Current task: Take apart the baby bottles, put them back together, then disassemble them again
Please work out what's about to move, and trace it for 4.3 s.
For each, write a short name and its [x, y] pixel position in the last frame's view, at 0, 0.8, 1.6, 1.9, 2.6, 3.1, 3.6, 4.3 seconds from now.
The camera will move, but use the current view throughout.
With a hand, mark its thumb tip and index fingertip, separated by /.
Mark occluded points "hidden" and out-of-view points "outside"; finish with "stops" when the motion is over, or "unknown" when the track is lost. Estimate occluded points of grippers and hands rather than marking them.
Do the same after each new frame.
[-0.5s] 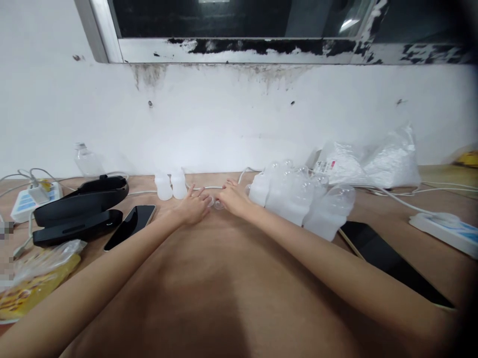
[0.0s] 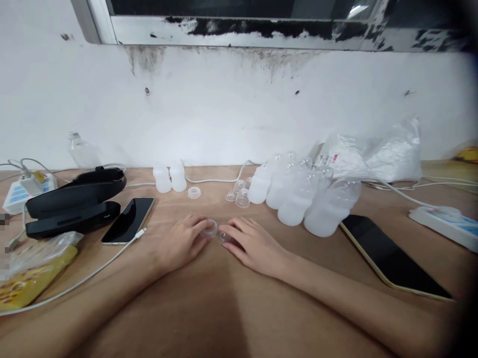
translucent screw ring: [210, 229] [213, 230] [219, 235] [221, 236] [220, 237] [219, 239] [219, 232] [222, 237]
clear silicone nipple: [223, 236] [231, 218] [220, 234] [221, 237] [220, 231] [219, 233] [218, 227] [222, 234]
left hand: [209, 235]/[215, 225] [215, 240]/[210, 224] [221, 245]/[216, 227] [221, 230]/[220, 231] [223, 239]/[218, 234] [221, 243]/[216, 235] [221, 236]/[217, 230] [222, 232]/[219, 236]
right hand: [228, 241]/[220, 229] [235, 225]/[228, 209] [224, 229]/[216, 227] [224, 232]/[221, 232] [223, 239]/[223, 230] [225, 246]/[226, 236] [223, 238]/[224, 230] [223, 229]/[225, 233]

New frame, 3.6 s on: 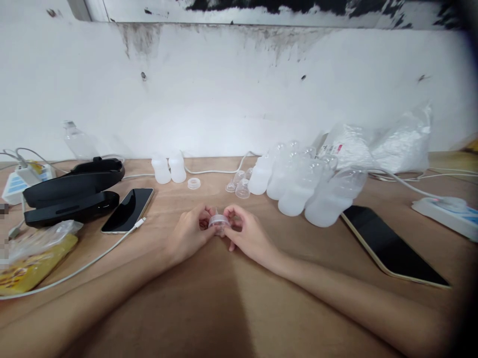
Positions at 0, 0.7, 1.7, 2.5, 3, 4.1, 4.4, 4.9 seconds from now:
frosted baby bottle body: [178, 168] [178, 168] [178, 168] [178, 168] [204, 206] [206, 221] [208, 216] [207, 217]
translucent screw ring: [218, 222] [221, 226] [221, 228] [219, 229] [236, 205] [235, 211] stops
clear silicone nipple: [217, 217] [221, 223] [223, 218] [226, 223] [243, 204] [246, 209] stops
left hand: [220, 225]/[216, 219] [221, 221]/[218, 226] [211, 224]/[215, 223] [184, 168]/[177, 145] [209, 213]/[204, 185] [201, 220]/[203, 210] [208, 227]/[212, 204] [210, 228]/[212, 205]
right hand: [222, 227]/[224, 220] [222, 218]/[224, 223] [222, 219]/[221, 206] [219, 227]/[220, 207] [238, 205]/[237, 196] [237, 223]/[233, 200] stops

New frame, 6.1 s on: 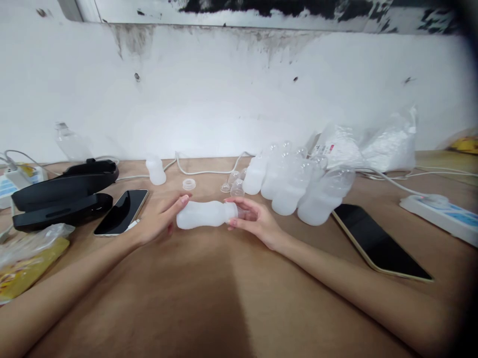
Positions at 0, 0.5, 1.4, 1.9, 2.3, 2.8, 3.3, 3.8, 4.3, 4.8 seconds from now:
frosted baby bottle body: [202, 214] [203, 213] [197, 202] [188, 197] [189, 204] [193, 208] [201, 214] [207, 213] [263, 193] [262, 194]
translucent screw ring: [232, 212] [232, 211] [221, 194] [209, 183] [213, 195] [218, 201] [227, 208] [233, 201] hidden hidden
clear silicone nipple: [242, 212] [242, 211] [231, 191] [217, 177] [222, 190] [227, 197] [237, 205] [244, 196] hidden hidden
clear dome bottle cap: [237, 189] [237, 189] [237, 189] [241, 203] [233, 204] [235, 199] [239, 207] [247, 195] [276, 164] [275, 163]
left hand: [188, 199]/[196, 198] [192, 221]/[197, 191] [187, 217]/[190, 193] [181, 201]/[186, 192] [179, 199]/[186, 199] [185, 204]/[190, 201] [194, 215]/[197, 208] [203, 226]/[204, 202] [211, 242]/[216, 200] [217, 207]/[224, 194]
right hand: [229, 222]/[225, 203] [229, 220]/[225, 202] [227, 215]/[229, 184] [239, 205]/[235, 191] [244, 197]/[238, 196] [246, 197]/[242, 193] [239, 210]/[232, 196] [242, 204]/[236, 187] [267, 171]/[268, 162] [259, 178]/[256, 166]

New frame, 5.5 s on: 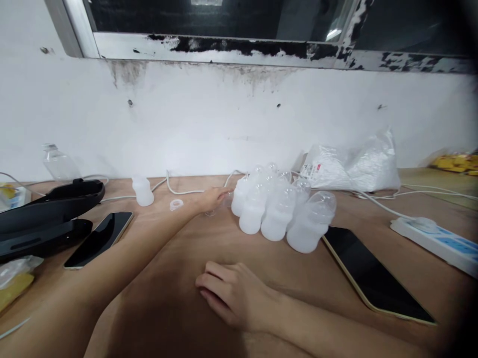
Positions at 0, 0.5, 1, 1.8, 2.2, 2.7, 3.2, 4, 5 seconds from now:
translucent screw ring: [176, 205] [176, 205] [179, 228] [183, 233] [188, 238] [194, 246] stops
clear silicone nipple: [210, 212] [210, 212] [198, 213] [203, 251] [209, 228] [190, 239] [192, 250] [194, 254] [191, 244]
clear dome bottle cap: [222, 203] [206, 201] stops
left hand: [229, 197]/[233, 192] [204, 186]/[208, 177] [181, 229]/[186, 225] [185, 239]/[181, 227] [187, 249]/[182, 234] [197, 261]/[197, 234] [198, 262]/[200, 238] [197, 252]/[195, 246] [193, 256]/[192, 249]
right hand: [206, 293]/[201, 291] [209, 279]/[201, 268] [201, 208]/[200, 208] [207, 256]/[205, 247] [214, 234]/[213, 219] [211, 253]/[187, 244] [200, 241]/[196, 239] [201, 248]/[198, 248] [199, 256]/[202, 247]

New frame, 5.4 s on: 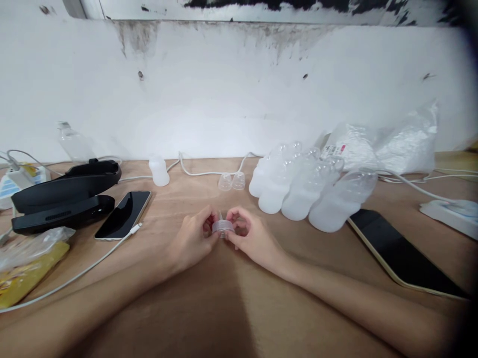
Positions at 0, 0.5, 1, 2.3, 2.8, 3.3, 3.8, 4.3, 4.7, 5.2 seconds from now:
frosted baby bottle body: [159, 171] [159, 171] [159, 171] [159, 171] [159, 170] [206, 207] [209, 210] [208, 221] [208, 218] [212, 220]
translucent screw ring: [223, 227] [224, 218] [224, 216] [223, 224] [222, 220] [237, 204] [240, 198] [235, 219] [233, 214] [237, 221]
clear silicone nipple: [222, 221] [224, 220] [224, 223] [224, 218] [229, 214] [240, 204] [246, 197] [246, 217] [245, 212] [248, 223]
left hand: [216, 231]/[218, 228] [223, 220]/[221, 217] [224, 219]/[221, 221] [220, 222]/[217, 219] [169, 170]/[147, 152] [211, 213]/[204, 191] [214, 224]/[211, 202] [212, 231]/[221, 212] [210, 230]/[218, 204] [207, 226]/[222, 210]
right hand: [227, 232]/[228, 224] [227, 217]/[227, 212] [226, 218]/[226, 216] [224, 220]/[228, 210] [228, 217]/[227, 199] [243, 200]/[239, 201] [245, 200]/[243, 194] [234, 219]/[232, 216] [239, 232]/[225, 201] [235, 209]/[235, 230]

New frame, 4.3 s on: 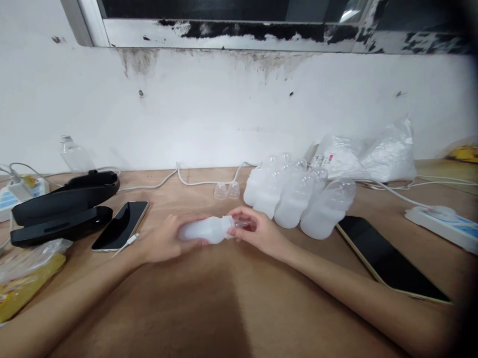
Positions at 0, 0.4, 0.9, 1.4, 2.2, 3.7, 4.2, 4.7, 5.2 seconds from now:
frosted baby bottle body: [203, 231] [203, 228] [207, 230] [202, 228] [180, 203] [195, 219] [200, 229] [181, 199] [180, 197]
translucent screw ring: [229, 228] [227, 223] [230, 230] [226, 228] [192, 187] [219, 206] [220, 212] [176, 177] [177, 175]
clear silicone nipple: [239, 226] [237, 221] [240, 232] [236, 229] [198, 177] [229, 202] [229, 207] [175, 167] [175, 165]
clear dome bottle cap: [233, 190] [233, 190] [233, 190] [233, 190] [228, 193] [230, 203] [230, 207] [176, 170] [176, 168]
clear dome bottle cap: [220, 191] [220, 191] [220, 191] [220, 191] [220, 191] [220, 191] [220, 191] [218, 191] [218, 211]
left hand: [207, 240]/[216, 221] [205, 239]/[213, 213] [202, 236]/[216, 220] [197, 233]/[215, 223] [185, 207]/[179, 193] [199, 228]/[200, 209] [204, 230]/[206, 214] [188, 205]/[181, 193] [194, 215]/[187, 195]
right hand: [228, 228]/[227, 225] [232, 240]/[219, 211] [228, 219]/[230, 239] [223, 235]/[223, 227] [230, 189]/[230, 184] [230, 216]/[215, 196] [224, 223]/[214, 204] [215, 198]/[216, 175] [221, 214]/[217, 206]

